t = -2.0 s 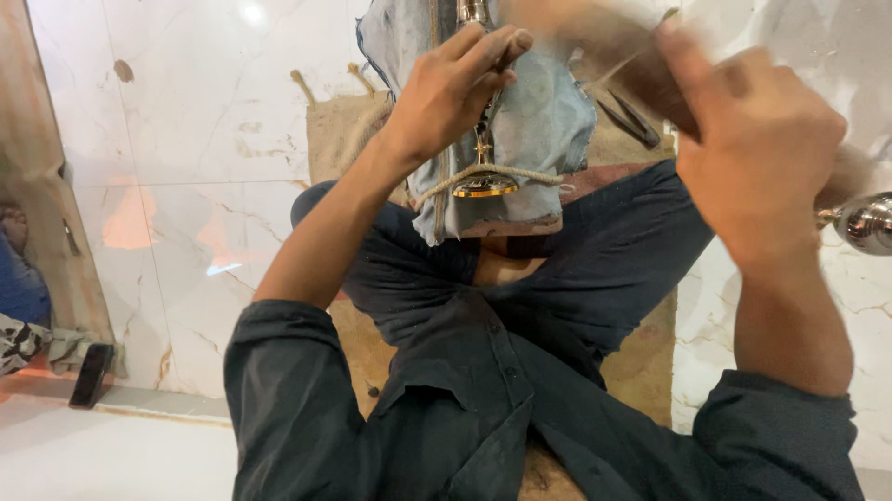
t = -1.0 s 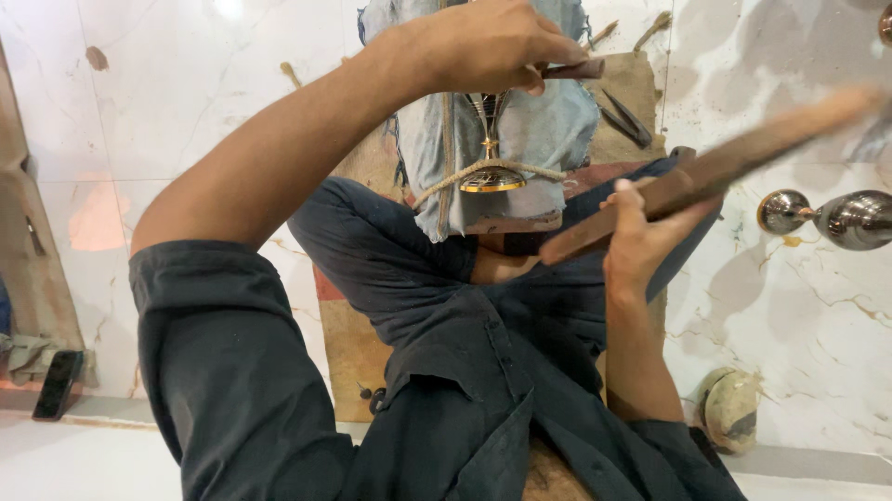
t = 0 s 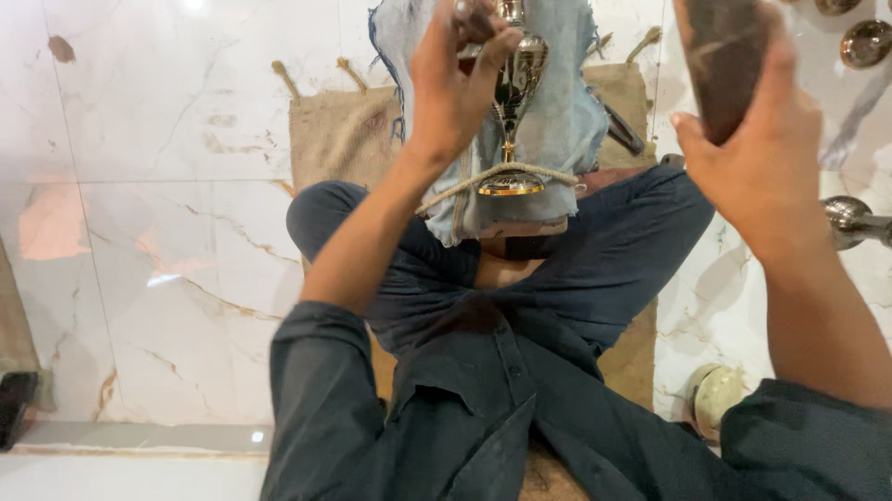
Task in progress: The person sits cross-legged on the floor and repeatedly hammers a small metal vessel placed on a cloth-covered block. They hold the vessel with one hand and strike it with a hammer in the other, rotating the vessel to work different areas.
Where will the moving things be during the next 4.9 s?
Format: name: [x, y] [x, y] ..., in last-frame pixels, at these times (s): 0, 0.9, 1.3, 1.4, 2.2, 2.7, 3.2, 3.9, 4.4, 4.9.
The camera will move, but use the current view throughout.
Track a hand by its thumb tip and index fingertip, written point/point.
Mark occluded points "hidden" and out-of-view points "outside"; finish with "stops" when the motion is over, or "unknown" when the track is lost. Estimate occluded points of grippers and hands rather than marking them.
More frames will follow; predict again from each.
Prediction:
long wooden striking stick: [725, 70] [707, 29] [719, 71] [743, 57] [733, 100] [745, 29] [650, 56] [693, 38] [727, 22] [760, 74]
small engraving chisel: [478, 28] [520, 38] [554, 33] [566, 30] [569, 45] [530, 33] [475, 27] [486, 20] [526, 28] [554, 30]
left hand: [515, 44]/[496, 15] [533, 57]/[527, 26] [554, 55]/[577, 2] [559, 58]/[589, 3] [550, 71]/[589, 27] [541, 53]/[539, 20] [509, 41]/[475, 1] [517, 30]/[496, 10] [539, 40]/[523, 31] unknown
right hand: [683, 122]/[730, 25] [733, 59]/[745, 9] [724, 101]/[756, 9] [709, 109]/[751, 18] [667, 139]/[745, 70] [732, 73]/outside [698, 99]/[650, 7] [732, 53]/outside [761, 56]/[777, 16] [708, 107]/[803, 15]

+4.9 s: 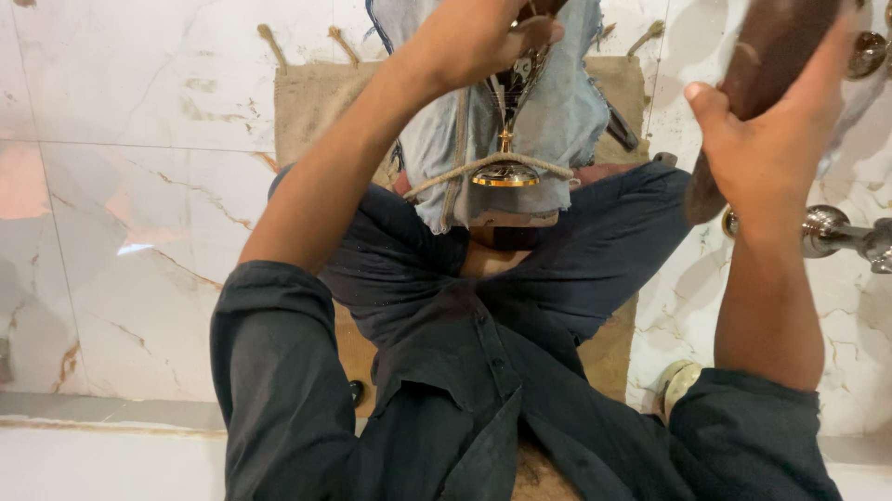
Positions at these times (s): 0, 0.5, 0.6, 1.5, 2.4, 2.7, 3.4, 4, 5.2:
long wooden striking stick: [764, 77] [717, 79] [727, 70] outside [834, 2] outside [708, 2] [646, 11] [579, 272]
small engraving chisel: [559, 12] [587, 16] [578, 7] [479, 17] [529, 2] [544, 2] [486, 6] [487, 13] [334, 118]
shiny metal vase with gold-rimmed foot: [513, 78] [513, 78] [513, 78] [513, 78] [513, 78] [513, 78] [513, 78] [513, 78] [513, 54]
right hand: [708, 107]/[814, 18] [698, 122]/[772, 39] [719, 111]/[780, 26] [768, 32]/[788, 2] [806, 43]/[845, 28] [794, 29]/[820, 23] [745, 9]/outside [724, 81]/outside [494, 180]/[486, 168]

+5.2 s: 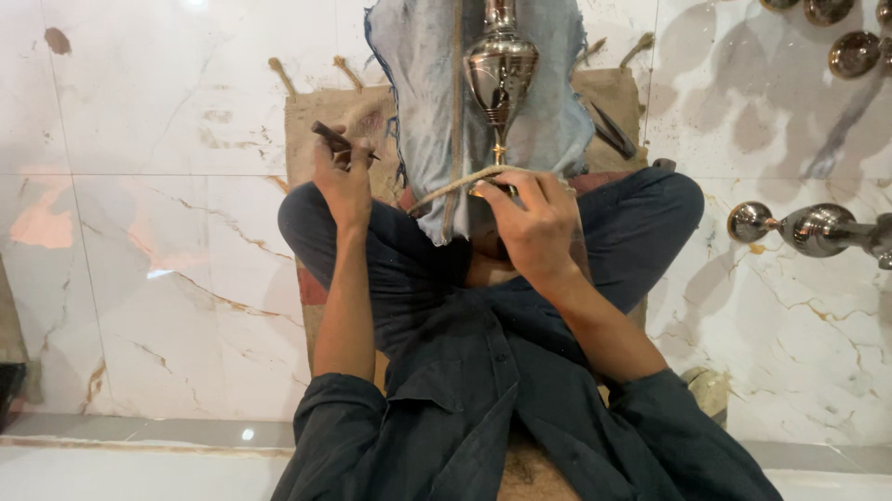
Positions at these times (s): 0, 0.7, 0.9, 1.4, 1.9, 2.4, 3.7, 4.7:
long wooden striking stick: [580, 264] [580, 264] [576, 281] [706, 151] [597, 71] [604, 78] [707, 95] [563, 44]
small engraving chisel: [341, 142] [346, 133] [433, 58] [547, 56] [477, 74] [487, 63] [548, 40] [468, 63]
left hand: [364, 132]/[343, 119] [372, 122]/[353, 112] [464, 78]/[447, 41] [538, 82]/[570, 27] [509, 71]/[493, 54] [516, 72]/[504, 48] [538, 70]/[571, 20] [497, 62]/[468, 41]
right hand: [493, 193]/[484, 182] [556, 226]/[587, 191] [565, 292]/[598, 245] [643, 200]/[729, 144] [675, 50]/[596, 14] [701, 60]/[625, 27] [689, 134]/[765, 45] [684, 53]/outside

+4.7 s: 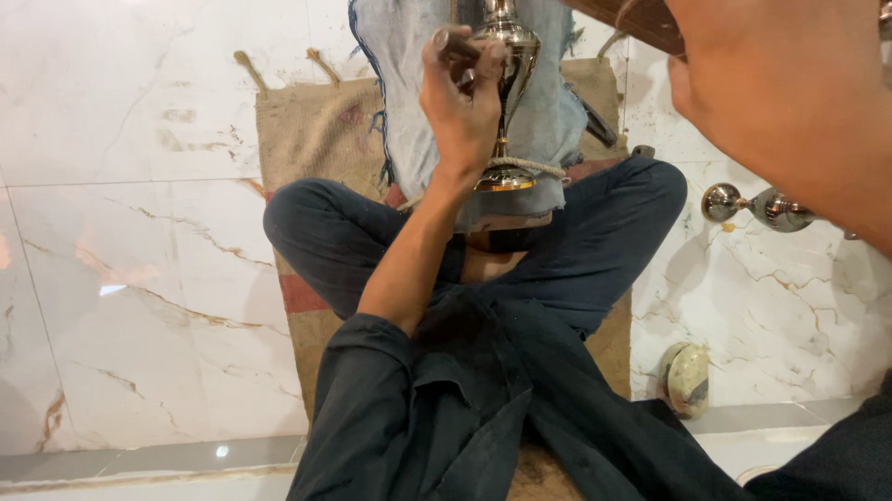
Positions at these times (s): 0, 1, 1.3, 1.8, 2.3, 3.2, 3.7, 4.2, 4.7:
long wooden striking stick: [648, 22] [601, 13] [690, 15] [668, 116] [615, 127] [690, 89] [587, 63] [713, 73] [662, 58]
small engraving chisel: [464, 52] [475, 39] [504, 28] [562, 49] [537, 40] [502, 61] [461, 96] [469, 60] [484, 68]
left hand: [495, 51]/[464, 29] [504, 43]/[478, 15] [523, 44]/[514, 5] [544, 71]/[584, 33] [532, 67]/[550, 23] [519, 73]/[519, 37] [493, 76]/[471, 60] [498, 62]/[473, 39] [511, 67]/[500, 44]
right hand: [703, 37]/outside [711, 18]/outside [748, 51]/outside [665, 138]/[727, 65] [621, 165]/[651, 86] [690, 116]/[703, 47] [618, 55]/[543, 26] [690, 62]/[639, 15] [721, 63]/[647, 23]

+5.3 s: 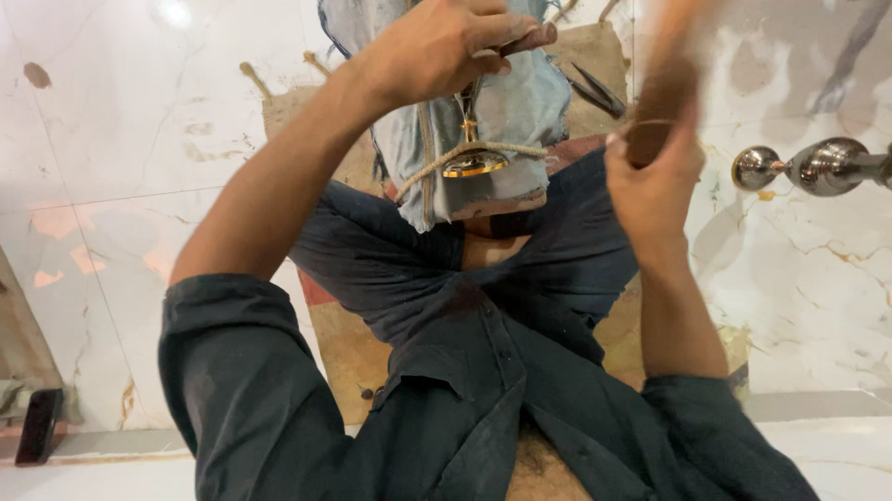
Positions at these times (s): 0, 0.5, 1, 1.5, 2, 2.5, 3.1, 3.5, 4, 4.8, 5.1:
long wooden striking stick: [658, 111] [616, 138] [714, 100] [622, 36] [417, 10] [534, 9] [545, 11] [577, 4] [685, 26] [650, 136] [551, 149]
small engraving chisel: [519, 43] [502, 35] [521, 20] [468, 21] [425, 51] [431, 45] [429, 68] [428, 36] [492, 17] [438, 81] [422, 101]
shiny metal vase with gold-rimmed foot: [467, 95] [467, 95] [467, 95] [467, 95] [467, 95] [467, 95] [467, 95] [467, 95] [467, 95] [467, 95] [452, 46]
left hand: [503, 67]/[536, 26] [503, 56]/[525, 33] [501, 50]/[526, 14] [476, 41]/[471, 8] [458, 53]/[436, 43] [465, 44]/[425, 22] [450, 48]/[435, 40] [461, 33]/[441, 24] [498, 34]/[499, 1] unknown
right hand: [620, 136]/[677, 70] [591, 170]/[662, 117] [631, 114]/[726, 46] [661, 79]/outside [544, 7]/outside [599, 3]/outside outside [606, 22]/outside [673, 49]/outside [570, 183]/[647, 126] [496, 194]/[548, 139]

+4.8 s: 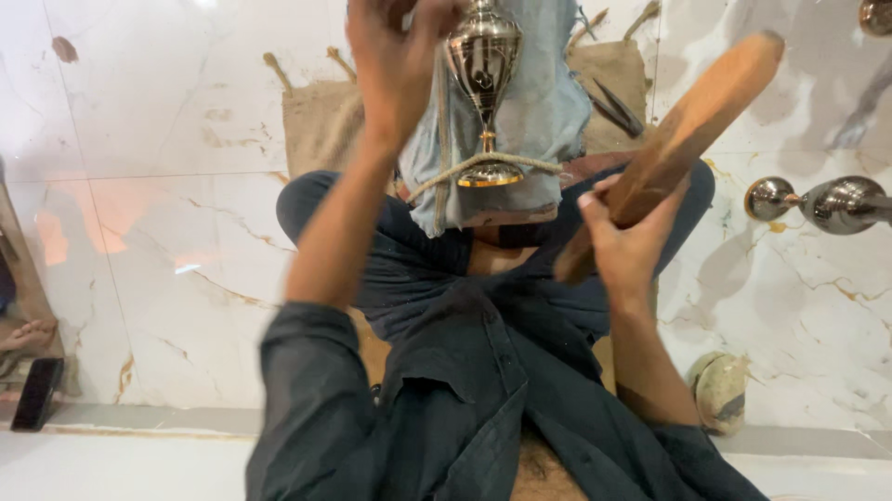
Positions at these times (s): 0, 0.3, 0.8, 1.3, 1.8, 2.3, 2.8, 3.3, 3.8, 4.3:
long wooden striking stick: [666, 160] [566, 164] [610, 119] [727, 60] [715, 72] [635, 140] [740, 97] outside outside [719, 81]
small engraving chisel: [459, 89] [441, 106] outside outside [573, 9] [577, 52] [570, 7] outside [473, 8] [546, 20]
shiny metal vase with gold-rimmed foot: [484, 58] [478, 57] [471, 71] stops
right hand: [582, 199]/[665, 149] [508, 204]/[564, 154] [602, 163]/[633, 87] [680, 91]/outside [675, 125]/[747, 24] [611, 171]/[695, 127] [638, 130]/[708, 83] [705, 20]/outside [703, 41]/outside [676, 124]/[733, 25]

